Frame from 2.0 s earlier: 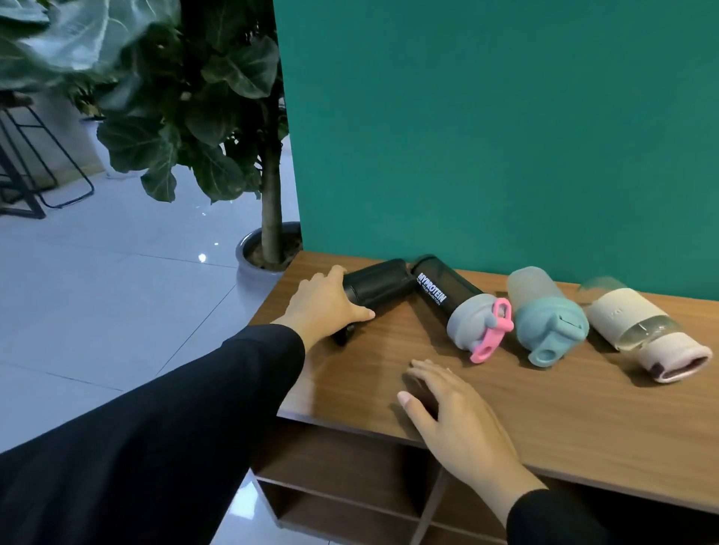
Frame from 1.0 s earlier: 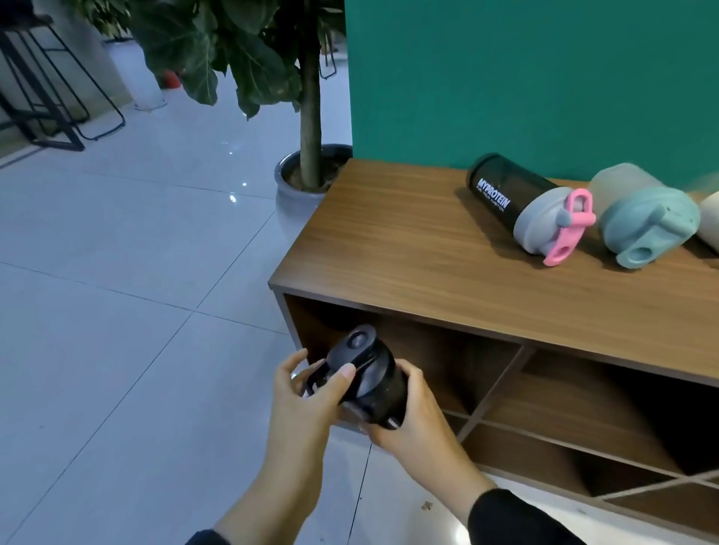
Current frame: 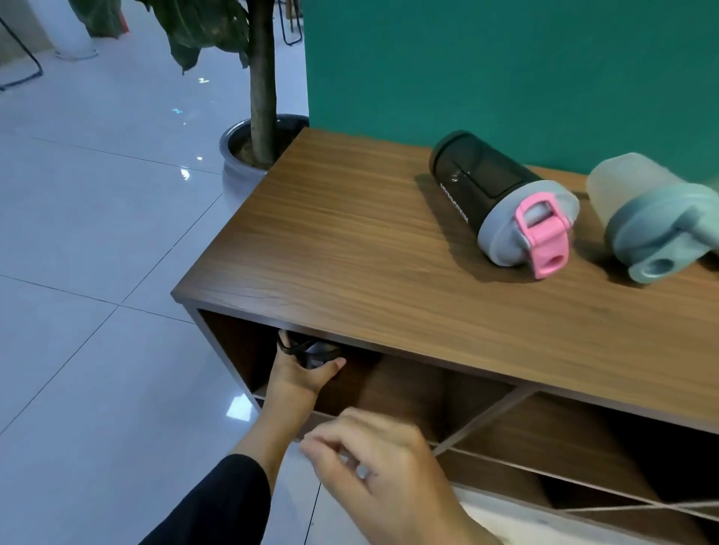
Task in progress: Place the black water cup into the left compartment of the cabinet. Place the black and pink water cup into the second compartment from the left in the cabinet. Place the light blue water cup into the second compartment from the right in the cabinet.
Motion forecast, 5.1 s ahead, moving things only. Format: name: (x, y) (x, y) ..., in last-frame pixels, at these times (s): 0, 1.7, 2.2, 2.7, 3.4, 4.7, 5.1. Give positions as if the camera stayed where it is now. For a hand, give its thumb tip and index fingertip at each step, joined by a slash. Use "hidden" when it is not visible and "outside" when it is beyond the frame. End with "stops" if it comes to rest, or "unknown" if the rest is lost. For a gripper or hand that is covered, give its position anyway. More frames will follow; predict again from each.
black shaker cup with grey and pink lid: (502, 202) hidden hidden (400, 372) stops
light blue water cup: (654, 216) (654, 216) (654, 216) (654, 216) (652, 197) (546, 409) (531, 406)

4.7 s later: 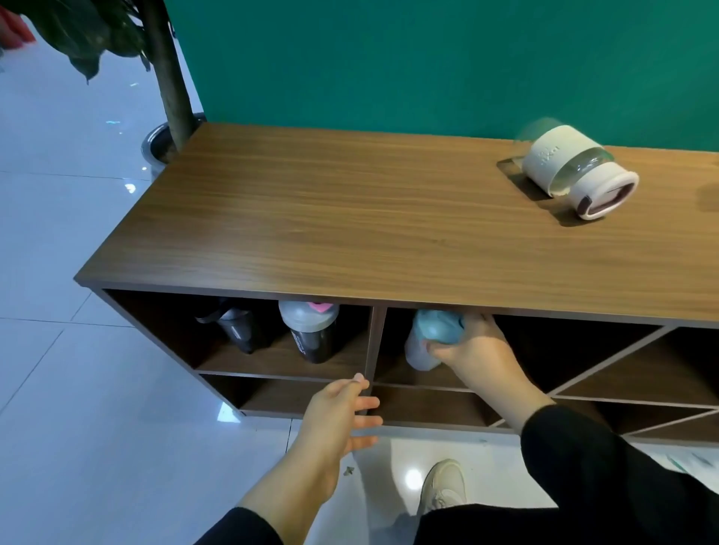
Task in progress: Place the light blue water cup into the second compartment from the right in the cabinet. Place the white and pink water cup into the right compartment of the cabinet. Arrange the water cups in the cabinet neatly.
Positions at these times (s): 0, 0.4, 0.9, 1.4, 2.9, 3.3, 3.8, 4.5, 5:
white and pink glass water cup: (575, 169) (575, 169) (575, 169) (574, 166) (507, 344) (500, 347) (505, 347) (511, 350) (511, 350)
left hand: (361, 375)/(368, 381) (344, 361)/(352, 364) (331, 349)/(339, 347) (343, 355)/(354, 356) (512, 374)/(490, 323) (499, 381)/(472, 332) (516, 371)/(488, 324) (429, 370)/(408, 334) (420, 366)/(406, 333)
right hand: (422, 343)/(447, 321) (406, 343)/(441, 318) (559, 242)/(576, 227) (585, 165)/(626, 159) (498, 335)/(522, 316) (540, 326)/(548, 316) (563, 337)/(530, 340) (459, 351)/(451, 323) (461, 351)/(460, 322)

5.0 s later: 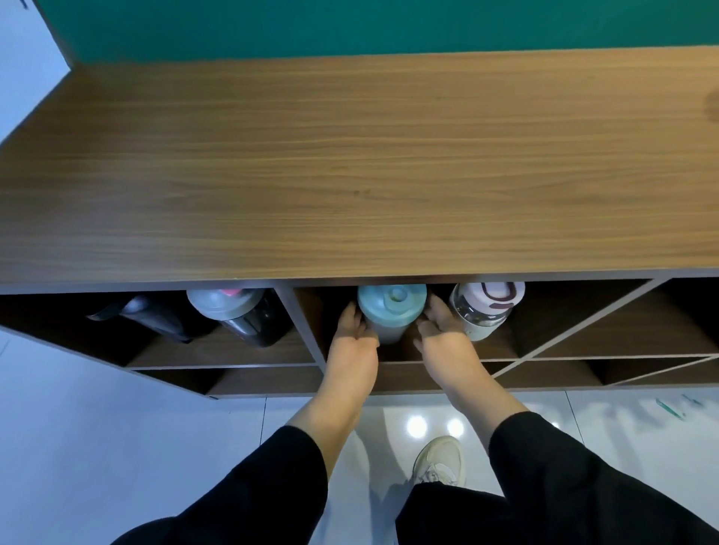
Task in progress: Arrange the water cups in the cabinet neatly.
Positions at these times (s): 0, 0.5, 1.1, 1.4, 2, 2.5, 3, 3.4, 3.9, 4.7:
black shaker cup with grey and pink lid: (237, 312) (237, 312) (237, 312) (238, 302) (246, 307) (253, 303) stops
left hand: (370, 343)/(356, 305) (363, 350)/(355, 322) (196, 358)/(195, 338) (207, 336)/(194, 305) (171, 297)/(210, 293) (192, 312)/(210, 306) (106, 317)/(119, 300) (111, 321)/(125, 304) (117, 324)/(137, 304) (115, 321)/(142, 308)
right hand: (419, 321)/(419, 287) (429, 341)/(424, 336) (232, 386)/(237, 349) (256, 328)/(294, 291) (261, 335)/(290, 291) (270, 353)/(287, 317) (165, 361)/(197, 310) (179, 333)/(194, 302) (164, 337)/(189, 294) (166, 333)/(193, 293)

